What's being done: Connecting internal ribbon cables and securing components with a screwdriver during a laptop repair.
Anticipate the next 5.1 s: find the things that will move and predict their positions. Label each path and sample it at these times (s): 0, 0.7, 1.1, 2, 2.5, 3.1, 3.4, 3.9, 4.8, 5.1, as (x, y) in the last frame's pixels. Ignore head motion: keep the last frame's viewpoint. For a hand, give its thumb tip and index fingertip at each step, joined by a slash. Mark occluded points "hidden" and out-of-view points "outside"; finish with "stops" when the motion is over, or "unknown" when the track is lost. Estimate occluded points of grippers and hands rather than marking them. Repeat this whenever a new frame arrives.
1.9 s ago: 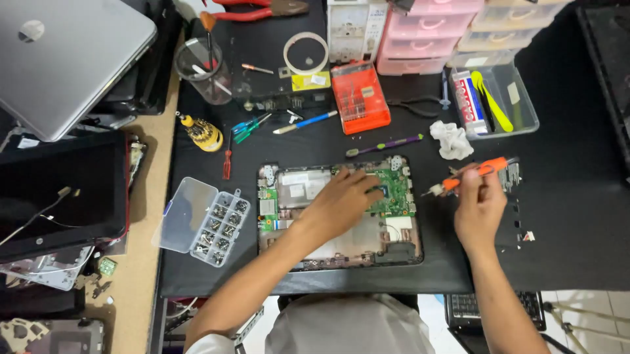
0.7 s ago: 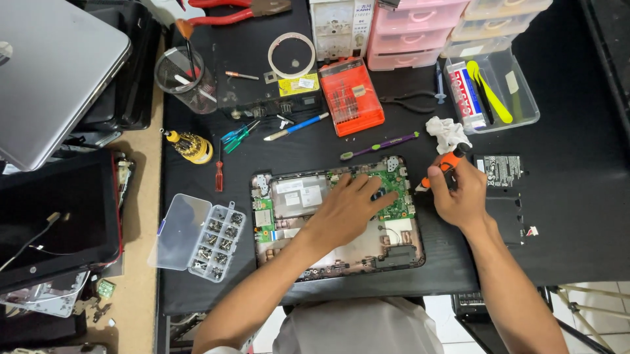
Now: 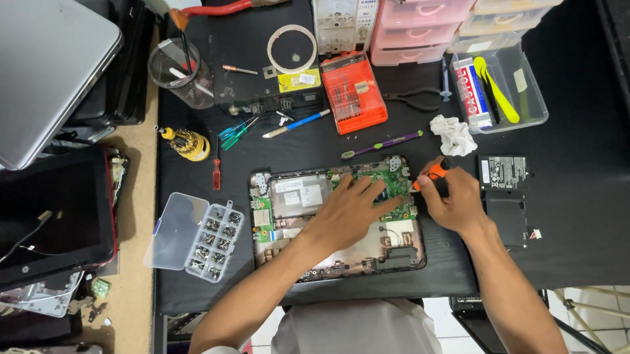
orange and black screwdriver: (431, 175) (423, 178) (423, 180) (414, 192) (414, 191) (414, 192) (415, 194) (414, 191) stops
left hand: (375, 204)/(395, 202) (367, 206)/(397, 200) (351, 203)/(383, 187) (336, 177)/(357, 170) (334, 177)/(349, 169) (326, 172)/(341, 169) (332, 175)/(346, 172) (336, 177)/(351, 175) (351, 192)/(365, 190) (354, 201)/(364, 201)
right hand: (418, 170)/(419, 174) (411, 196)/(425, 171) (413, 193)/(415, 193) (446, 199)/(417, 201) (436, 201)/(428, 197) (451, 198)/(427, 198) (438, 196)/(438, 209) (413, 196)/(430, 192) (455, 176)/(443, 191) (439, 194)/(442, 203)

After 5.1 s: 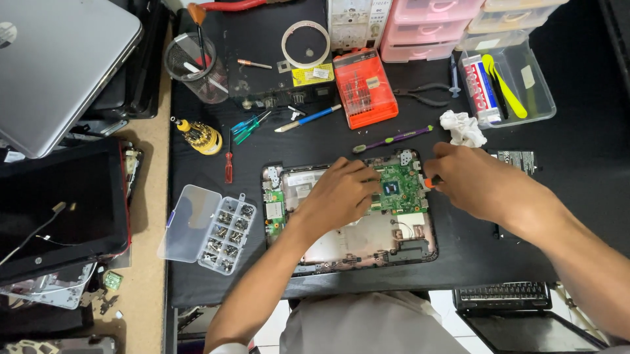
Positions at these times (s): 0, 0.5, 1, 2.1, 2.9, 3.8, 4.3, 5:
orange and black screwdriver: (432, 181) (428, 181) (429, 182) (428, 181) (435, 183) (464, 159) (463, 159) (443, 163)
left hand: (370, 192)/(380, 192) (368, 193)/(379, 192) (358, 187)/(377, 186) (332, 161)/(351, 151) (375, 218)/(387, 168) (373, 211)/(379, 166) (374, 214)/(382, 169) (375, 216)/(377, 170)
right hand: (453, 185)/(457, 194) (452, 182)/(449, 189) (444, 182)/(442, 191) (441, 188)/(446, 188) (454, 181)/(448, 188) (454, 161)/(454, 150) (452, 163)/(454, 152) (434, 167)/(433, 156)

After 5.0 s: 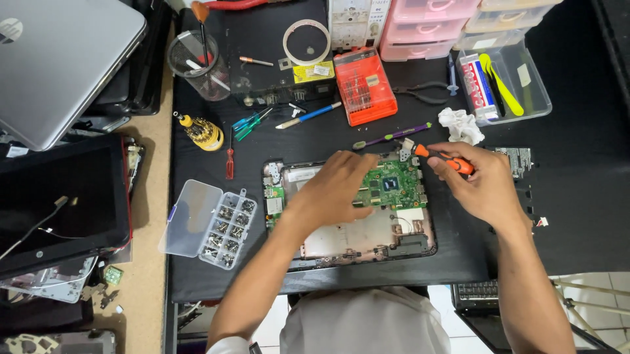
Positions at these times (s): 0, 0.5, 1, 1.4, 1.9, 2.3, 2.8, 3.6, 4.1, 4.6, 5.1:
orange and black screwdriver: (440, 157) (392, 160) (385, 146) (382, 129) (364, 122) (354, 129) stops
left hand: (374, 211)/(375, 166) (336, 217)/(338, 162) (336, 179)/(337, 162) (346, 164)/(341, 163) (345, 163)/(346, 163) (345, 163)/(345, 161) (343, 161)/(338, 163) (339, 159)/(336, 159) (337, 163)/(336, 162) stops
right hand: (431, 162)/(431, 151) (393, 168)/(399, 161) (385, 156)/(394, 162) (378, 137)/(379, 139) (372, 129)/(366, 120) (357, 134)/(355, 122) (348, 159)/(351, 157) (346, 154)/(352, 158) (350, 161)/(354, 162) stops

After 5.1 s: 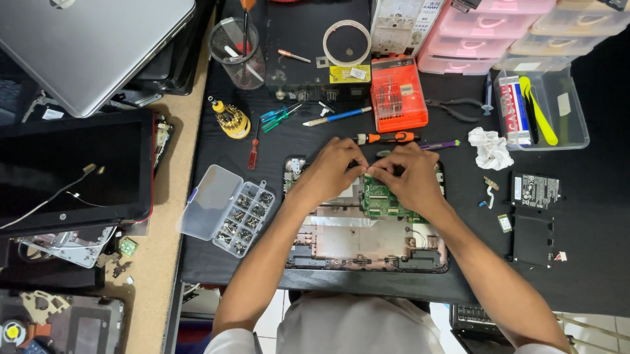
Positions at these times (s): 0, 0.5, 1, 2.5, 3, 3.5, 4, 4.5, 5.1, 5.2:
orange and black screwdriver: (388, 138) (388, 138) (388, 138) (387, 163) (384, 162) (385, 162) (381, 164) (373, 166) (363, 176) (363, 179)
right hand: (373, 169)/(376, 171) (373, 171)/(374, 169) (374, 164)/(375, 162) (387, 168)/(402, 138) (386, 168)/(397, 140) (384, 167)/(395, 139) (379, 170)/(390, 143) (369, 162)/(374, 166) (364, 174)/(366, 172) (366, 175)/(362, 170)

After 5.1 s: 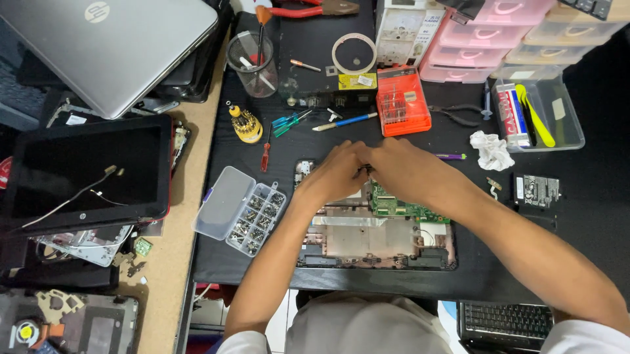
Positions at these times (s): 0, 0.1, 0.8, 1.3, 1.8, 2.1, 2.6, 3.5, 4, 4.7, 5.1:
orange and black screwdriver: (374, 172) (375, 175) (378, 169) (377, 175) (381, 175) (415, 173) (413, 179) (359, 193) (290, 184) (263, 197) (269, 186)
left hand: (366, 170)/(366, 174) (365, 172)/(366, 174) (365, 173)/(371, 171) (367, 175)/(370, 172) (365, 172)/(375, 172) (364, 173)/(376, 172) (372, 193)/(365, 186) (257, 199)/(255, 187) (259, 221)/(256, 212) stops
right hand: (375, 171)/(377, 170) (377, 172)/(373, 168) (365, 175)/(378, 166) (380, 174)/(371, 160) (381, 165)/(379, 154) (409, 178)/(405, 159) (402, 186)/(406, 172) (351, 200)/(354, 188) (287, 194)/(292, 164) (266, 207)/(258, 188) (270, 197)/(273, 164)

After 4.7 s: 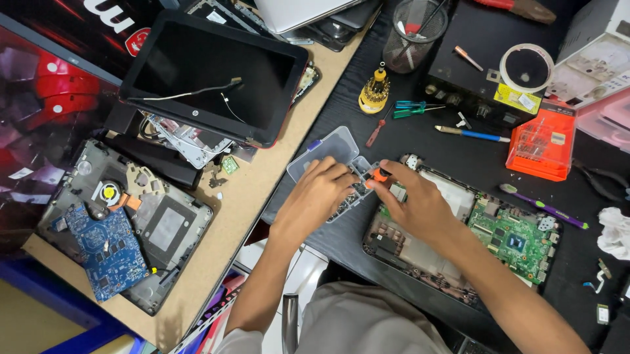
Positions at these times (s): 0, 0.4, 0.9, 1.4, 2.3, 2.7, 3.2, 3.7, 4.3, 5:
orange and black screwdriver: (380, 174) (396, 167) (407, 174) (411, 173) (501, 207) (561, 246) (576, 252) (598, 223) (532, 203) (507, 202)
left hand: (354, 191)/(354, 184) (359, 193)/(358, 181) (366, 193)/(366, 187) (369, 191)/(368, 187) (411, 196)/(413, 197) (451, 211)/(456, 207) (479, 218)/(485, 214) (474, 214)/(485, 204) (450, 218)/(474, 217) (453, 216)/(479, 214)
right hand: (375, 185)/(384, 164) (389, 178)/(416, 148) (396, 185)/(428, 157) (403, 185)/(438, 154) (493, 206)/(559, 209) (551, 243)/outside (574, 249)/outside (592, 226)/outside (521, 207)/(565, 189) (511, 214)/(505, 199)

